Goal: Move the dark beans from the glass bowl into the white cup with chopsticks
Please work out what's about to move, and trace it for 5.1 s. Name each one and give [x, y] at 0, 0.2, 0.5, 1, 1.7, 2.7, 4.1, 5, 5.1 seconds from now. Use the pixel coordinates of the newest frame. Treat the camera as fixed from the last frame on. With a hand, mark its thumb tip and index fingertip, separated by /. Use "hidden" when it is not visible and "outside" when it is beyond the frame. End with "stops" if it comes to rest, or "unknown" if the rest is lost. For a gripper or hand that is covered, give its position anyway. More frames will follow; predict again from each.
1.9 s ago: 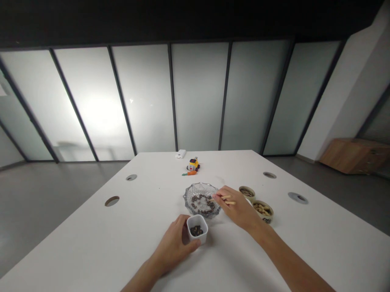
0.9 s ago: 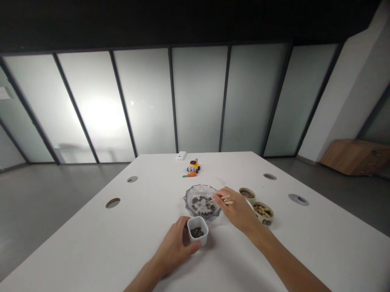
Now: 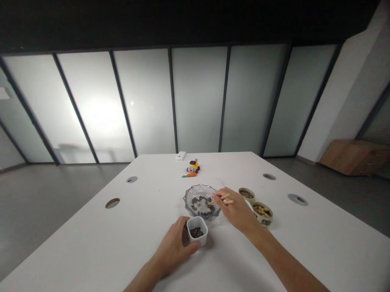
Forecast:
pair of wooden chopsticks: [220, 201] [220, 201] [227, 194] [222, 200] [222, 197] [221, 203] [223, 202] [213, 207] [213, 207]
right hand: [213, 193]/[217, 204] [213, 193]/[216, 204] [221, 184]/[222, 196] [215, 195]/[217, 203] [216, 190]/[217, 199] [213, 199]/[217, 211] [213, 193]/[214, 205] [205, 204]/[205, 213] [205, 203]/[206, 213]

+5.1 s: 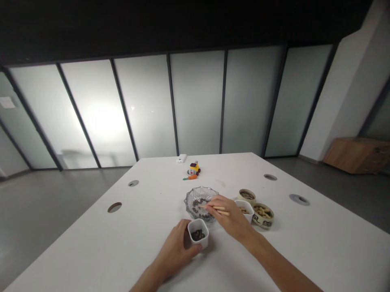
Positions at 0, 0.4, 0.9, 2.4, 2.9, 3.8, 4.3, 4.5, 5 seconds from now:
white square cup: [198, 233] [198, 233] [198, 233] [198, 233] [198, 232] [202, 249] stops
pair of wooden chopsticks: [214, 209] [214, 209] [215, 208] [216, 209] [224, 205] [204, 221] [203, 224] stops
left hand: [198, 248]/[196, 232] [198, 248]/[196, 232] [198, 249]/[197, 232] [198, 249]/[197, 233] [197, 249]/[196, 233] [203, 267]/[200, 238] [203, 264]/[200, 233] stops
right hand: [205, 205]/[207, 216] [206, 204]/[208, 215] [207, 201]/[208, 214] [206, 203]/[211, 218] [216, 192]/[216, 206] [193, 218]/[194, 227] [194, 221]/[194, 232] stops

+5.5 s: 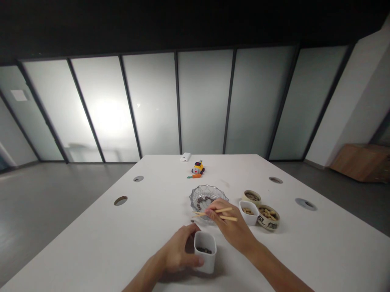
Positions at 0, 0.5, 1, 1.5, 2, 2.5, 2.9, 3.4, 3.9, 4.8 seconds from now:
white square cup: [205, 251] [175, 218] [179, 221] [184, 224] [195, 229] [211, 235] [208, 234] [208, 251] [186, 220] [190, 223]
pair of wooden chopsticks: [216, 214] [214, 216] [212, 222] [220, 212] [223, 206] [236, 220] [255, 245] [261, 250] [241, 250] [236, 249]
left hand: [207, 266]/[207, 239] [177, 221]/[174, 216] [182, 226]/[178, 220] [184, 232]/[182, 223] [189, 242]/[193, 223] [207, 251]/[207, 231] [203, 249]/[205, 229] [202, 265]/[204, 242] [187, 225]/[185, 219] [191, 227]/[189, 221]
right hand: [205, 207]/[207, 219] [204, 209]/[209, 222] [202, 218]/[204, 230] [211, 206]/[210, 214] [218, 202]/[216, 208] [232, 215]/[228, 219] [249, 236]/[245, 244] [257, 241]/[248, 246] [233, 243]/[232, 254] [229, 245]/[226, 254]

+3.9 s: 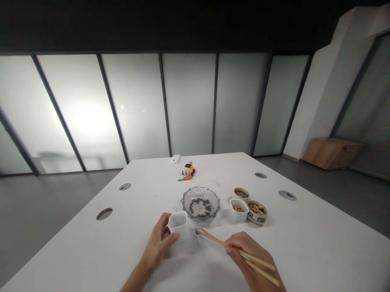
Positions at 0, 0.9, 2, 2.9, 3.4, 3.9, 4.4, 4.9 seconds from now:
white square cup: [179, 226] [183, 229] [185, 229] [184, 227] [183, 227] [183, 227] [183, 226] [190, 235]
pair of wooden chopsticks: [235, 251] [230, 250] [244, 251] [218, 256] [219, 256] [219, 256] [227, 256] [235, 257]
dark bean: [197, 233] [195, 231] hidden hidden hidden [194, 223] hidden hidden
left hand: [180, 232]/[178, 225] [184, 233]/[182, 226] [187, 236]/[184, 227] [184, 231]/[182, 225] [184, 230]/[182, 225] [184, 230]/[182, 225] [184, 231]/[182, 224] [191, 243]/[187, 232]
right hand: [227, 245]/[227, 256] [223, 247]/[221, 257] [241, 245]/[235, 249] [213, 257]/[208, 261] [212, 256]/[209, 262] [213, 253]/[208, 259] [221, 251]/[216, 257] [237, 259]/[228, 260]

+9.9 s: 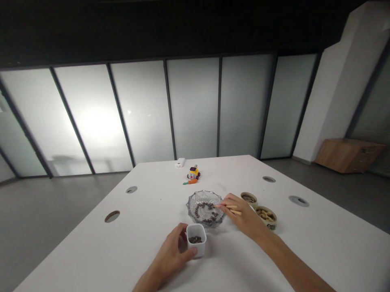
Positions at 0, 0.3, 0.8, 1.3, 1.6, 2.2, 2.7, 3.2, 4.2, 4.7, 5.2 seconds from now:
pair of wooden chopsticks: [227, 208] [225, 209] [228, 207] [232, 202] [225, 206] [227, 207] [227, 207] [227, 211] [230, 207] stops
right hand: [219, 204]/[220, 212] [218, 205]/[219, 214] [220, 202]/[220, 213] [224, 194]/[223, 205] [218, 202]/[217, 208] [219, 203]/[218, 208] [219, 202]/[221, 210] [218, 204]/[221, 213] [221, 203]/[222, 209] stops

